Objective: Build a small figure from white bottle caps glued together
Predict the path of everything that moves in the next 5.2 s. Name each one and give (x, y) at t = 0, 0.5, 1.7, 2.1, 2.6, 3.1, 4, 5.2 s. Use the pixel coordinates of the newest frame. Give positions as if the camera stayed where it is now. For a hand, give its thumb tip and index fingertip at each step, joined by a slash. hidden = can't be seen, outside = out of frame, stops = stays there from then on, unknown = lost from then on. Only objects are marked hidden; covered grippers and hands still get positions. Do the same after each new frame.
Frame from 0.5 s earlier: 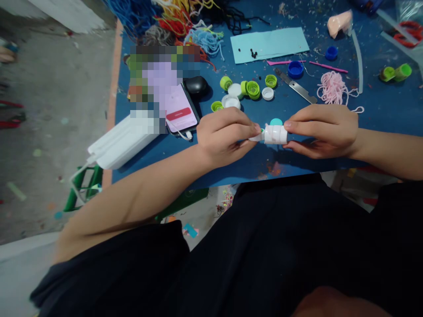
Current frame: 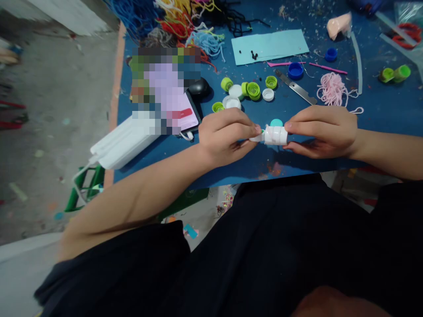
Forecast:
white bottle-cap figure: (270, 136) (258, 107) (251, 105) (253, 108) (251, 105) (247, 102) (271, 125) (248, 92)
white bottle cap: (284, 136) (265, 98) (255, 96) (257, 100) (254, 96) (250, 92) (281, 122) (255, 84)
left hand: (262, 142)/(255, 136) (257, 121)/(243, 115) (254, 118)/(243, 116) (256, 122)/(246, 118) (253, 119)/(247, 115) (250, 116)/(248, 113) (267, 130)/(260, 127) (243, 100)/(231, 102)
right hand: (283, 150)/(282, 134) (282, 132)/(270, 111) (304, 110)/(292, 57) (300, 109)/(302, 124) (350, 27)/(352, 65) (366, 69)/(387, 75) (286, 134)/(277, 113) (305, 105)/(318, 70)

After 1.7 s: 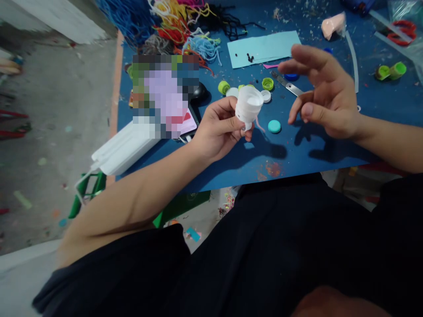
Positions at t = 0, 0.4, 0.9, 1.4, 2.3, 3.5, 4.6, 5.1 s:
white bottle-cap figure: (247, 107) (249, 110) (247, 107) (243, 105) (268, 126) (244, 95) (266, 125) (270, 126)
white bottle cap: (251, 98) (253, 102) (250, 98) (245, 94) (278, 122) (251, 86) (279, 125) (284, 127)
left hand: (250, 120)/(240, 118) (253, 123)/(243, 120) (249, 121)/(244, 117) (246, 118)/(245, 115) (264, 132)/(257, 128) (239, 102)/(228, 104) (253, 124)/(242, 125) (265, 146)/(258, 120)
right hand: (299, 110)/(285, 59) (295, 110)/(298, 124) (341, 27)/(346, 64) (356, 68)/(381, 72) (283, 135)/(274, 114) (301, 105)/(312, 70) (283, 150)/(277, 112) (278, 146)/(277, 125)

